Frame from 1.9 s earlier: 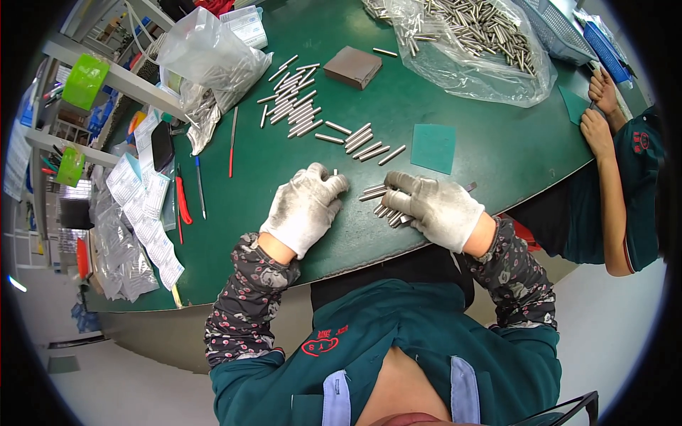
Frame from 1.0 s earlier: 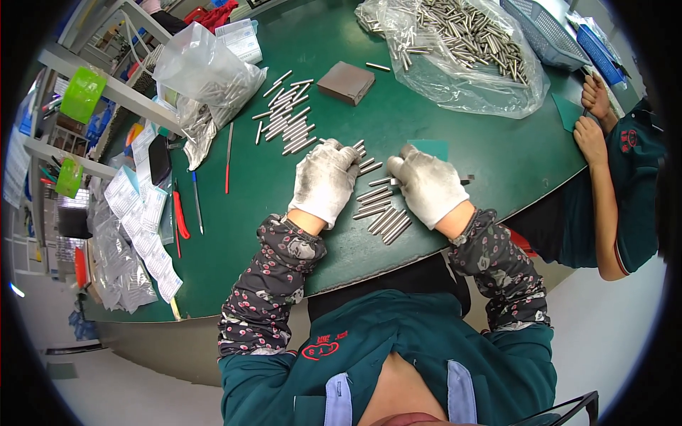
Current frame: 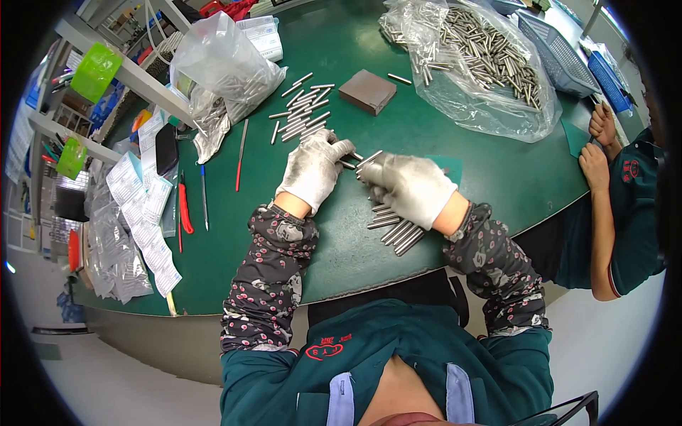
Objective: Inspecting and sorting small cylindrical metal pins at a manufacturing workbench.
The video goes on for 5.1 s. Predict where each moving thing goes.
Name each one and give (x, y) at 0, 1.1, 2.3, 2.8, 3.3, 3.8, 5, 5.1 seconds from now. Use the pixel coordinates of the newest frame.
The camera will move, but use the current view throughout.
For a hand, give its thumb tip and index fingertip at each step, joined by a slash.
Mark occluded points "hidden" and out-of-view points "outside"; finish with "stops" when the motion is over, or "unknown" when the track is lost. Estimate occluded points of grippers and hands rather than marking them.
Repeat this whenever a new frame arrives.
flat metal scraper blade: hidden (424, 155) (402, 156) (427, 166) (452, 176) (475, 187) (416, 154) (415, 155)
left hand: (337, 167)/(348, 149) (346, 162)/(345, 151) (347, 151)/(346, 136) (365, 159)/(364, 145) (352, 154)/(350, 145) (359, 180)/(363, 161) (368, 162)/(371, 153) (367, 163)/(370, 153)
right hand: (382, 186)/(376, 178) (396, 160)/(397, 159) (367, 162)/(370, 155) (399, 150)/(397, 147) (438, 159)/(439, 155) (437, 206)/(435, 163) (450, 104)/(447, 141) (443, 100)/(444, 138)

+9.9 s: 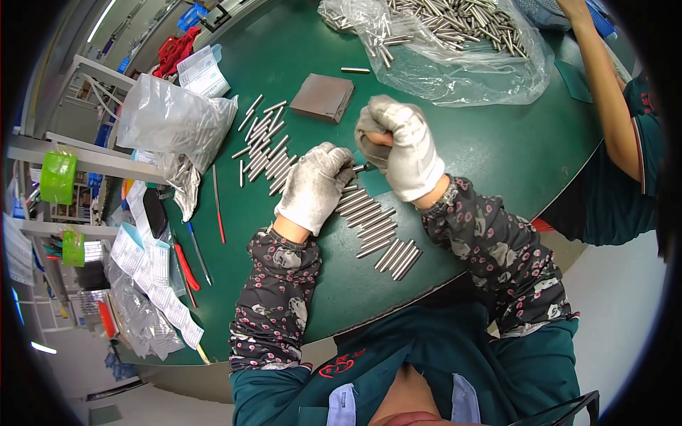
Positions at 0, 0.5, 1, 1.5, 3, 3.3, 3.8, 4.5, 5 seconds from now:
flat metal scraper blade: (372, 165) (381, 162) (379, 164) (380, 164) (382, 162) (377, 164) (378, 164) (384, 166) (386, 166)
steel pin: (346, 189) (346, 189) (346, 189) (346, 189) (346, 189) (346, 189) (349, 172) (335, 167) hidden
steel pin: (351, 196) (351, 196) (351, 196) (351, 196) (351, 196) (351, 196) (351, 196) (351, 196) (359, 175)
left hand: (349, 174)/(350, 163) (343, 174)/(344, 162) (346, 174)/(345, 163) (343, 173)/(343, 161) (344, 171)/(345, 161) (342, 172)/(341, 163) (340, 181)/(342, 168) (326, 173)/(327, 157) (346, 183)/(346, 172)
right hand: (378, 101)/(390, 138) (404, 103)/(409, 138) (398, 105)/(405, 140) stops

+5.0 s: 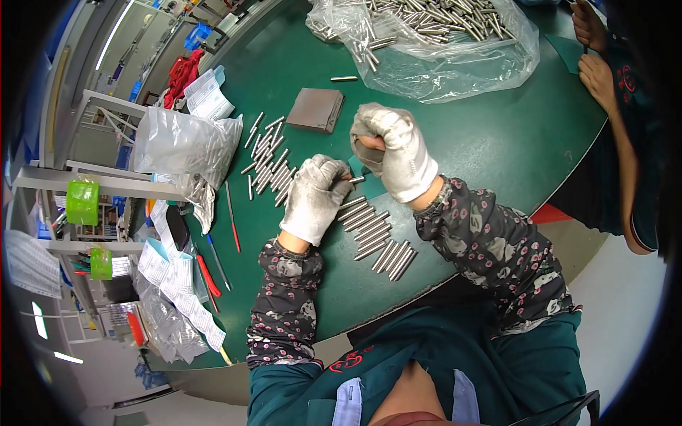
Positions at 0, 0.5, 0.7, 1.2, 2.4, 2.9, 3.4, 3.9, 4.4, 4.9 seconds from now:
flat metal scraper blade: (368, 170) (374, 170) (376, 168) (380, 168) (377, 181) (373, 184) (371, 184) (380, 178) stops
steel pin: (355, 180) (337, 170) (330, 163) hidden hidden hidden hidden hidden hidden hidden
steel pin: (352, 202) (352, 202) (352, 202) (357, 183) hidden hidden hidden hidden hidden hidden
steel pin: (353, 211) (353, 211) (353, 211) (353, 211) (351, 183) (352, 182) (355, 183) (354, 181) (313, 170) hidden
steel pin: (358, 216) (358, 216) (358, 216) (358, 216) (358, 216) (358, 216) (358, 216) (358, 216) (363, 211) (354, 185)
left hand: (346, 188)/(344, 177) (335, 178)/(331, 167) (345, 207)/(342, 193) (349, 188)/(347, 178) (342, 189)/(339, 179) (343, 189)/(340, 180) (347, 190)/(342, 183) (345, 187)/(342, 178) (358, 217)/(352, 204) (347, 190)/(342, 181)
right hand: (369, 111)/(382, 146) (379, 99)/(387, 140) (380, 95)/(385, 137) (384, 96)/(390, 139) (391, 119)/(400, 157) (383, 123)/(397, 161) (377, 128)/(389, 165) (403, 105)/(406, 147) (401, 101)/(406, 143) (398, 109)/(402, 152)

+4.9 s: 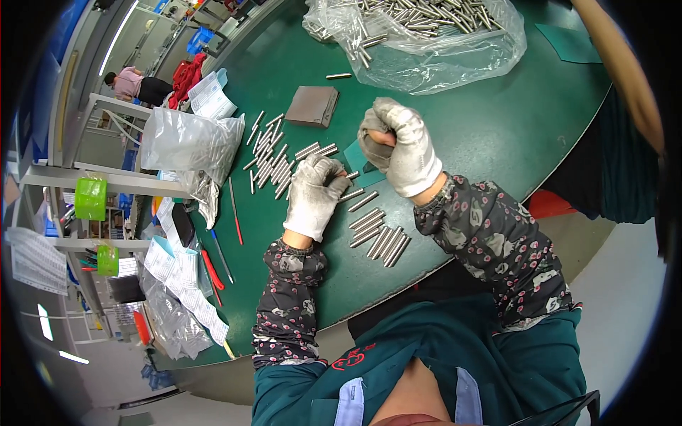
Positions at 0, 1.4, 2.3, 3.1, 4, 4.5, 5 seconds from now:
steel pin: (363, 201) (363, 201) (354, 183) (352, 176) stops
right hand: (383, 99)/(391, 141) (374, 101)/(385, 140) (377, 101)/(388, 140) (380, 105)/(390, 143) (377, 101)/(389, 142) (371, 106)/(386, 147) (372, 105)/(387, 146)

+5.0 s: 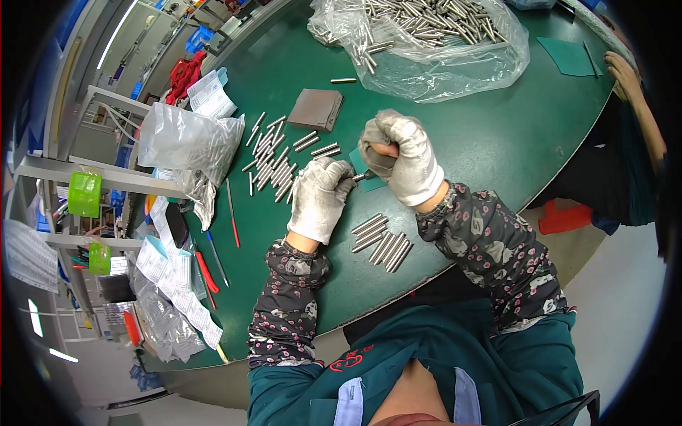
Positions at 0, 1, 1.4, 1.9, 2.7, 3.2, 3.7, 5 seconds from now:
right hand: (382, 112)/(394, 153) (393, 105)/(400, 143) (391, 106)/(396, 143) (392, 105)/(397, 143) (387, 110)/(396, 143) (364, 119)/(359, 148) (391, 100)/(394, 141) (381, 114)/(388, 146)

